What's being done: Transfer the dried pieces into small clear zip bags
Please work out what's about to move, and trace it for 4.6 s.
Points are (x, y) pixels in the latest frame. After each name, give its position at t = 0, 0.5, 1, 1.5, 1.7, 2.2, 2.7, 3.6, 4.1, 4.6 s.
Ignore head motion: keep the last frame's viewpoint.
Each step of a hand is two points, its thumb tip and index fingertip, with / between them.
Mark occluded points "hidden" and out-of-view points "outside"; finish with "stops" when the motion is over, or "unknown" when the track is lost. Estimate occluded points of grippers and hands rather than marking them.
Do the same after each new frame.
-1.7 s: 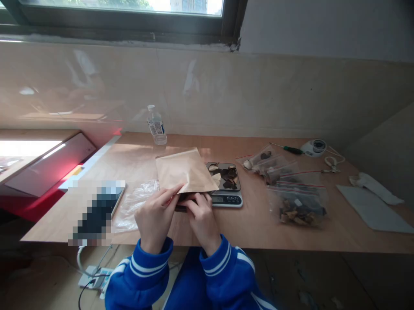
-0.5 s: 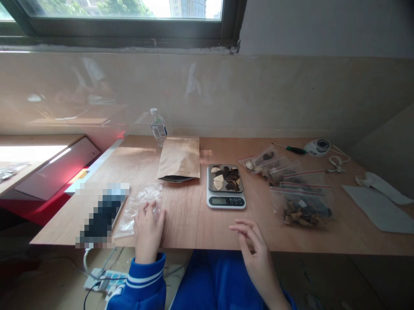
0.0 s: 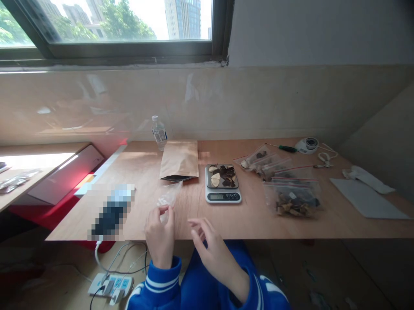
small clear zip bag: (168, 197) (193, 199) (197, 195) (201, 198) (200, 198) (197, 202) (198, 199) (194, 201) stops
bunch of dark and pale dried pieces: (222, 177) (222, 177) (222, 177) (221, 175) (220, 175) (222, 176) (222, 173) (221, 172) (218, 173) (197, 198)
left hand: (171, 208)/(169, 209) (178, 204)/(175, 206) (183, 195)/(181, 198) (186, 196)/(184, 198) (187, 197)/(187, 195) (188, 197)/(188, 189) (185, 198)/(188, 189) stops
right hand: (194, 231)/(187, 223) (209, 199)/(211, 201) (228, 181)/(232, 174) (228, 180)/(228, 178) (230, 179)/(230, 177) (205, 183)/(204, 178) (216, 183)/(212, 180) (212, 176)/(216, 166) (217, 176)/(214, 172) (193, 192)/(191, 183)

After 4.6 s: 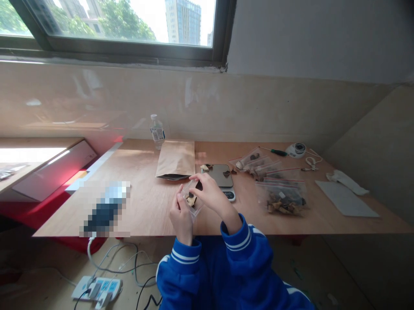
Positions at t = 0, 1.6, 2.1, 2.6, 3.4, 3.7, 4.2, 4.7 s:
small clear zip bag: (191, 198) (191, 196) (191, 197) (192, 199) (198, 194) (212, 202) (219, 211) (222, 210)
bunch of dark and pale dried pieces: (194, 194) (189, 198) (190, 199) (190, 200) (197, 196) (212, 211) (220, 220) (224, 219)
left hand: (179, 194)/(182, 186) (175, 194)/(179, 187) (175, 194)/(179, 187) (180, 194)/(183, 186) (183, 198)/(182, 184) (199, 203)/(195, 185) (196, 200)/(197, 198) (199, 200)/(198, 198)
right hand: (191, 189)/(189, 180) (226, 171)/(228, 165) (235, 174)/(231, 174) (219, 175)/(218, 172) (197, 215)/(214, 183) (223, 201)/(214, 197) (244, 203)/(236, 200) (250, 205)/(243, 202)

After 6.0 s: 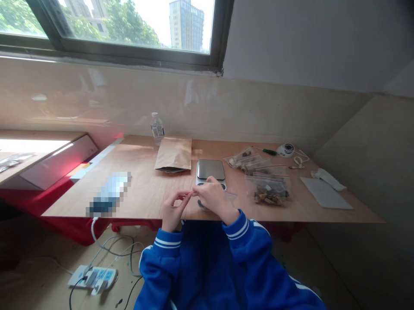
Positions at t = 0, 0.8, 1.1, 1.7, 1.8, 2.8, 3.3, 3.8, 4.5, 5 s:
small clear zip bag: (207, 200) (204, 199) (204, 199) (201, 199) (202, 198) (262, 199) (258, 194) stops
bunch of dark and pale dried pieces: hidden (203, 203) (202, 202) (202, 202) (202, 201) (260, 202) (256, 197) stops
left hand: (191, 196)/(191, 194) (189, 193)/(189, 191) (186, 192)/(186, 191) (181, 192)/(182, 194) (182, 192)/(183, 195) (195, 193)/(199, 194) (169, 180)/(168, 170) (163, 163)/(168, 160) (170, 131)/(167, 129) (149, 168)/(151, 164)
right hand: (197, 191)/(197, 197) (204, 191)/(207, 194) (207, 191)/(209, 194) (219, 188)/(219, 192) (223, 188)/(221, 191) (267, 193)/(268, 189) (267, 187)/(266, 182) (267, 188)/(265, 183) (265, 186)/(265, 180) (254, 187)/(254, 189)

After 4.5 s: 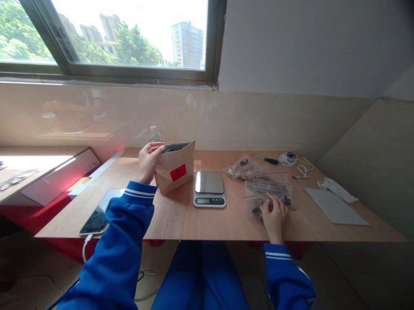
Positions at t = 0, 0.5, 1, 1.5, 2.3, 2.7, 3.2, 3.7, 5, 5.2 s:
small clear zip bag: (259, 208) (259, 208) (188, 200) (187, 206) (185, 212) (186, 215) (188, 214) stops
left hand: (165, 147)/(163, 144) (142, 187)/(145, 182) (189, 202)/(193, 207) (188, 206)/(193, 215) (187, 209)/(189, 218) (189, 211)/(189, 221) (191, 213)/(192, 221) (190, 213)/(191, 219) (188, 210)/(190, 217) (188, 210)/(190, 217)
right hand: (267, 200)/(267, 193) (255, 201)/(256, 203) (194, 200)/(190, 200) (189, 212)/(190, 205) (190, 213)/(190, 209) (190, 212)/(188, 216) (191, 214)/(190, 215) (193, 212)/(192, 214) (192, 210)/(190, 210) (191, 210)/(188, 212)

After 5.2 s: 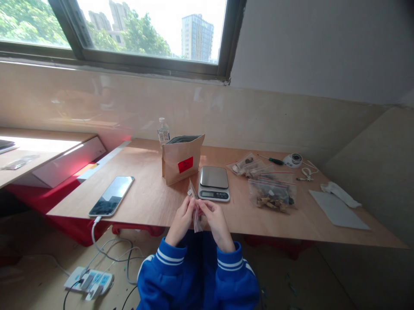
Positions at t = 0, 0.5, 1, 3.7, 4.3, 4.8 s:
small clear zip bag: (195, 204) (196, 206) (207, 193) (182, 191) stops
bunch of dark and pale dried pieces: hidden hidden (207, 193) (180, 197) stops
left hand: (195, 200)/(196, 207) (199, 202)/(202, 205) (182, 194)/(187, 201) (169, 194)/(171, 187) (170, 195)/(168, 187) (170, 194)/(167, 187)
right hand: (198, 200)/(194, 202) (198, 204)/(196, 208) (222, 185)/(224, 191) (191, 176)/(182, 173) (182, 124)/(175, 119) (181, 135)/(178, 126)

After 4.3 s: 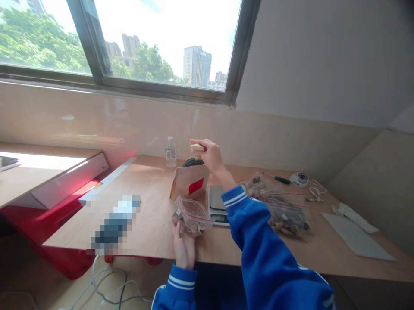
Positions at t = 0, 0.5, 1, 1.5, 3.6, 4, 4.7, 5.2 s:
left hand: (181, 220)/(177, 210) (181, 219)/(177, 210) (181, 220)/(178, 211) (181, 221)/(178, 211) (179, 220)/(184, 209) (185, 218)/(191, 210) (193, 218)/(194, 208) (192, 218)/(194, 209)
right hand: (197, 147)/(190, 143) (195, 157)/(192, 149) (201, 189)/(191, 193) unknown

